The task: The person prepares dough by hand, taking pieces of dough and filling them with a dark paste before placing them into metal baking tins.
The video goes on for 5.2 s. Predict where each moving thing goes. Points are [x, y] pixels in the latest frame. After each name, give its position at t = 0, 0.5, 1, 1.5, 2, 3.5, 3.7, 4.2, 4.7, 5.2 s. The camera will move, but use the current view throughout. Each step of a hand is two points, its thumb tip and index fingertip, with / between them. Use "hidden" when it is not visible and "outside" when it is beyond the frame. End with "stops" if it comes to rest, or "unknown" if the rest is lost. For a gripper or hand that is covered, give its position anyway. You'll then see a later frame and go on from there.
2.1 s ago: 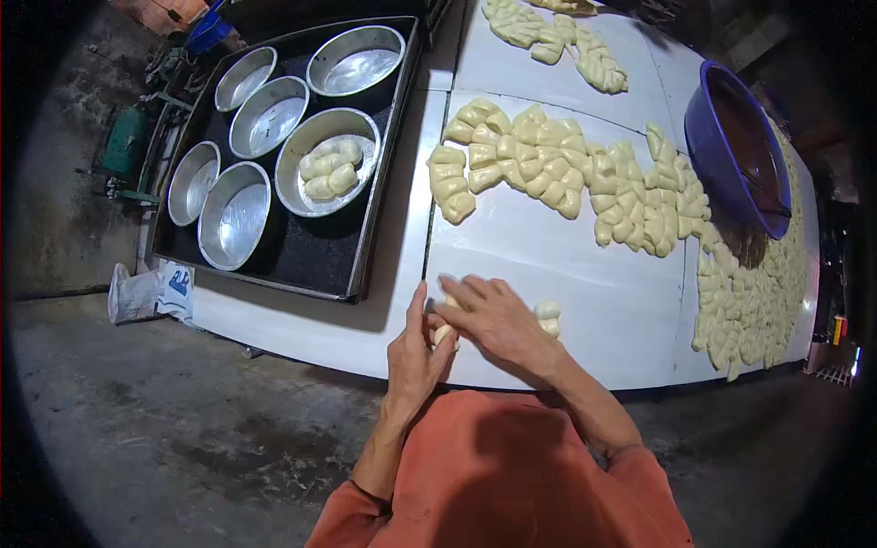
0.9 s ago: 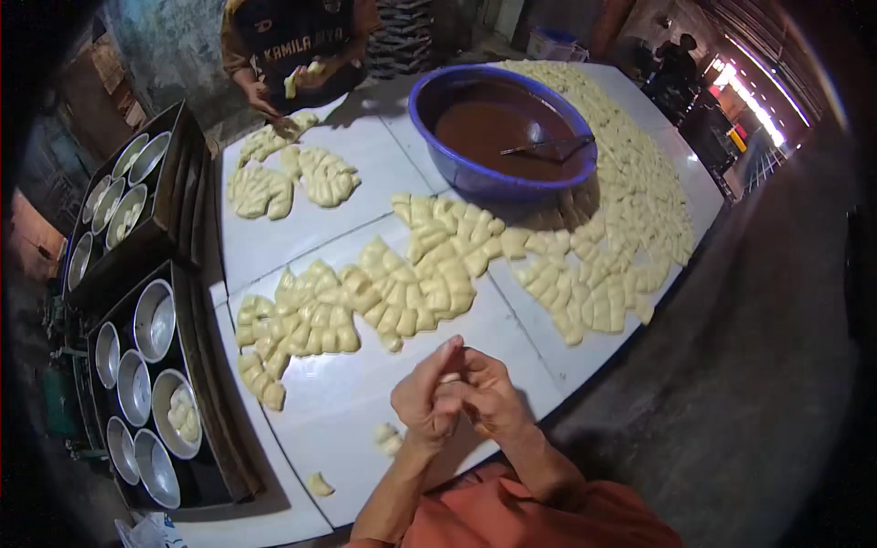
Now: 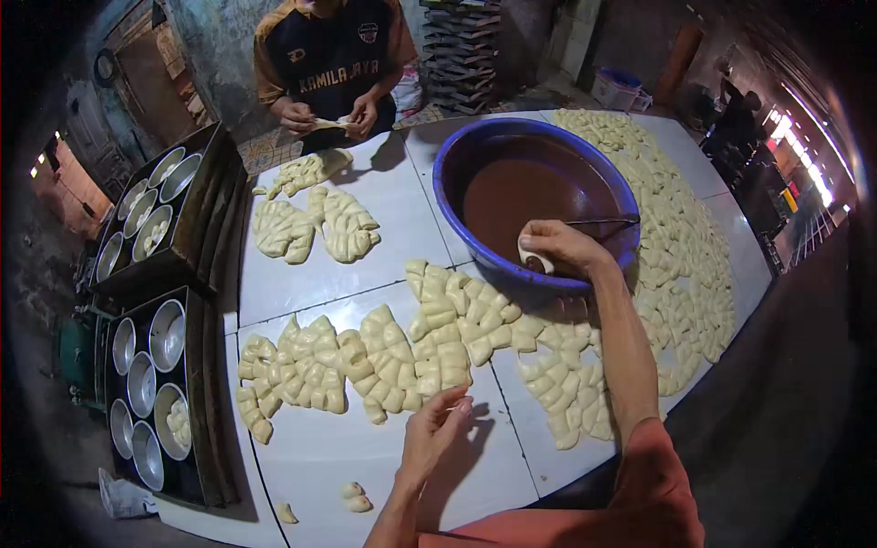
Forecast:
small dough piece: [534, 255] [444, 376] [343, 422] [337, 459] [332, 458] hidden hidden hidden [367, 494] [367, 494]
left hand: [467, 405]/[465, 391] [424, 374]/[448, 366] [338, 434]/[341, 416] [320, 444]/[331, 432] [329, 455]/[336, 440] [344, 387]/[369, 362] [528, 259]/[503, 218] [540, 335]/[543, 282] [399, 348]/[375, 292] [439, 395]/[438, 376]
right hand: [523, 242]/[522, 248] [450, 346]/[445, 347] [358, 447]/[349, 408] [334, 448]/[336, 446] [332, 455]/[334, 441] [440, 451]/[439, 447] [489, 449]/[483, 445] [526, 427]/[520, 422] [504, 423]/[500, 420] [493, 355]/[507, 349]

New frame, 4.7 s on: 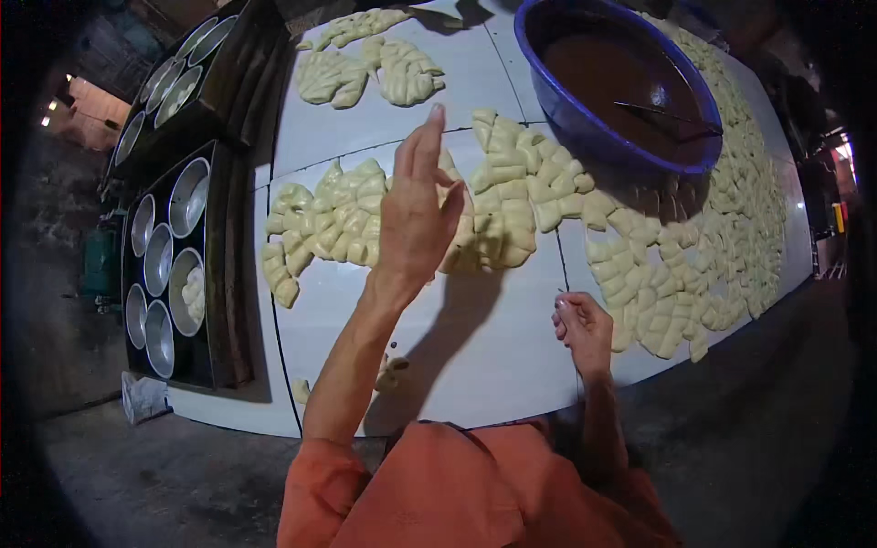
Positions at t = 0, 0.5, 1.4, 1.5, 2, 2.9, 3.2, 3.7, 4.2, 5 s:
small dough piece: hidden hidden hidden [564, 220] [489, 311] [437, 304] [426, 300] [385, 301] [368, 331] [399, 344]
clump of cut dough pieces: hidden [551, 204] [551, 191] [545, 195] [455, 275] [354, 301] [339, 316] stops
left hand: [460, 189]/[442, 114] [494, 258]/[496, 235] [550, 199]/[554, 187] [550, 199]/[551, 189] [458, 317]/[455, 302] [368, 314]/[356, 281] [393, 320]/[381, 298] [369, 312]/[375, 298] [386, 343]/[357, 283] [304, 358]/[266, 338]
right hand: [557, 305]/[552, 301] [555, 225]/[569, 223] [554, 217]/[565, 194] [558, 225]/[565, 204] [489, 324]/[490, 299] [428, 308]/[434, 308] [437, 295]/[429, 272] [393, 306]/[392, 290] [369, 320]/[367, 295] [417, 364]/[411, 356]

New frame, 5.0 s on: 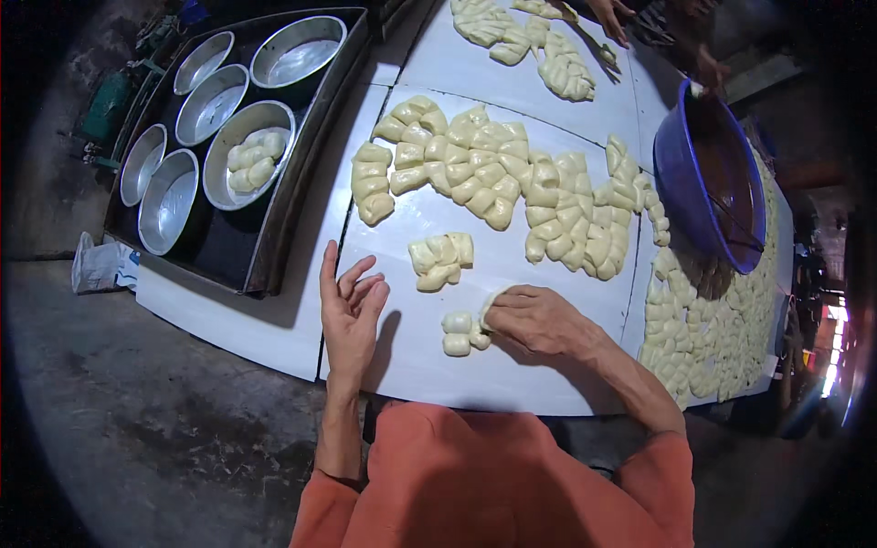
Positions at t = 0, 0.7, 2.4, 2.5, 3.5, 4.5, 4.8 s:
small dough piece: [489, 311] [713, 214] [569, 243] [567, 245] [517, 277] [487, 316] [487, 316]
small dough piece: hidden hidden hidden hidden hidden [462, 253] [537, 265]
left hand: [378, 286]/[330, 244] [393, 271]/[351, 228] [556, 246]/[555, 234] [561, 247]/[560, 237] [516, 266]/[516, 268] [449, 266]/[446, 239] [443, 256]/[440, 230]
right hand: [498, 337]/[501, 327] [718, 204]/[712, 203] [557, 265]/[564, 254] [557, 264]/[562, 255] [529, 272]/[538, 266] [473, 256]/[479, 252] [552, 262]/[550, 248]

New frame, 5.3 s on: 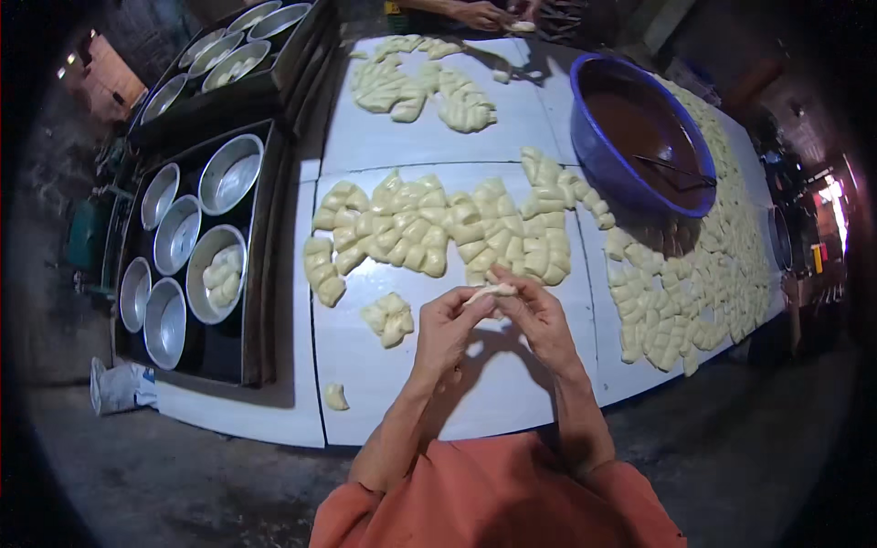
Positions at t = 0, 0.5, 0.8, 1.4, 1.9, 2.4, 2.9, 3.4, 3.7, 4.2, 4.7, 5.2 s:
small dough piece: [493, 292] [571, 281] [646, 180] [644, 168] [536, 266] [502, 306] [485, 314] [477, 344] [477, 369] [463, 367] stops
left hand: [491, 299]/[495, 296] [594, 301]/[575, 245] [593, 283]/[581, 253] [563, 272]/[559, 261] [516, 265]/[521, 263] [497, 273]/[496, 271] [482, 307]/[489, 296] [456, 335]/[458, 327] [430, 363]/[429, 351] [455, 341]/[452, 341] [438, 349]/[436, 337] [444, 354]/[444, 342]
right hand: [499, 302]/[498, 283] [587, 274]/[579, 257] [661, 170]/[657, 168] [641, 148]/[636, 154] [558, 265]/[557, 244] [500, 296]/[496, 287] [495, 304]/[503, 294] [483, 355]/[486, 328] [480, 364]/[480, 350] [470, 366]/[471, 358] [460, 342]/[460, 340] [462, 355]/[462, 344]

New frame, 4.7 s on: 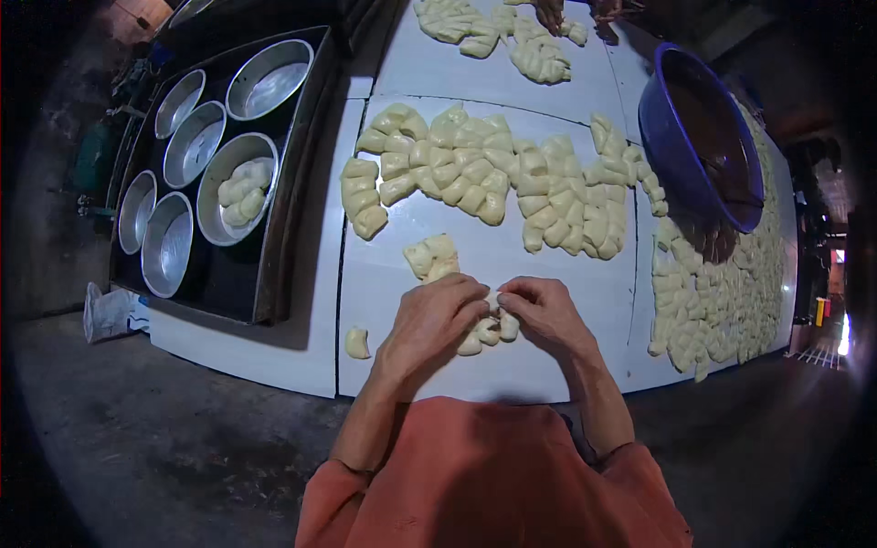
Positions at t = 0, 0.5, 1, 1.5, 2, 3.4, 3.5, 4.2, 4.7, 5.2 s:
small dough piece: [492, 300] [491, 306] [500, 316] [493, 313] stops
small dough piece: hidden hidden hidden hidden hidden [473, 238] [494, 231] [576, 261] [658, 263] [680, 172]
left hand: [483, 304]/[480, 290] [492, 310]/[489, 297] [498, 307]/[497, 305] [480, 288]/[489, 292] [457, 321]/[448, 308] [451, 270]/[444, 244] [447, 263]/[443, 240] [563, 266]/[556, 250] [671, 291]/[655, 226] [599, 288]/[591, 265]
right hand: [505, 299]/[501, 297] [510, 315]/[510, 303] [511, 319]/[511, 310] [509, 315]/[503, 299] [509, 308]/[504, 297] [483, 227]/[481, 208] [511, 219]/[507, 201] [578, 266]/[586, 252] [684, 248]/[673, 235] [681, 172]/[677, 170]

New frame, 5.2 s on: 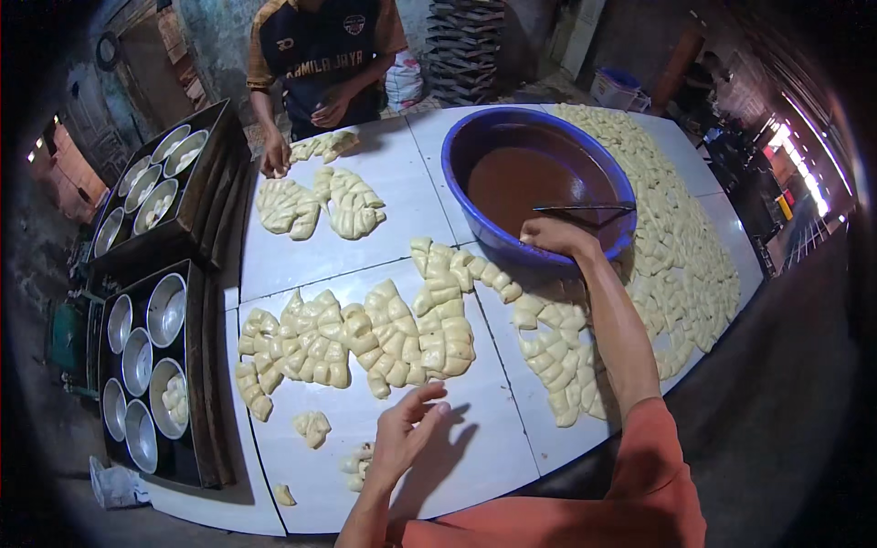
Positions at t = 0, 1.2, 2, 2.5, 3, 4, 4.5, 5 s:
small dough piece: [529, 240] [398, 390] [380, 424] [389, 451] [402, 483] [317, 477] [155, 436] [170, 442]
cluster of filled dough buns: [356, 467] [356, 467] [356, 467] [356, 467] [356, 467] [305, 466] [143, 432] [161, 435]
left hand: [446, 409]/[440, 388] [394, 401]/[392, 385] [377, 432]/[383, 417] [390, 450]/[395, 440] [358, 489]/[335, 462] [315, 485]/[283, 444] [158, 450]/[132, 418] [172, 451]/[150, 422]
right hand: [528, 241]/[527, 238] [406, 405]/[404, 389] [390, 443]/[380, 422] [390, 436]/[396, 429] [408, 481]/[416, 460] [318, 471]/[310, 439] [141, 423]/[143, 412] [153, 415]/[151, 409]

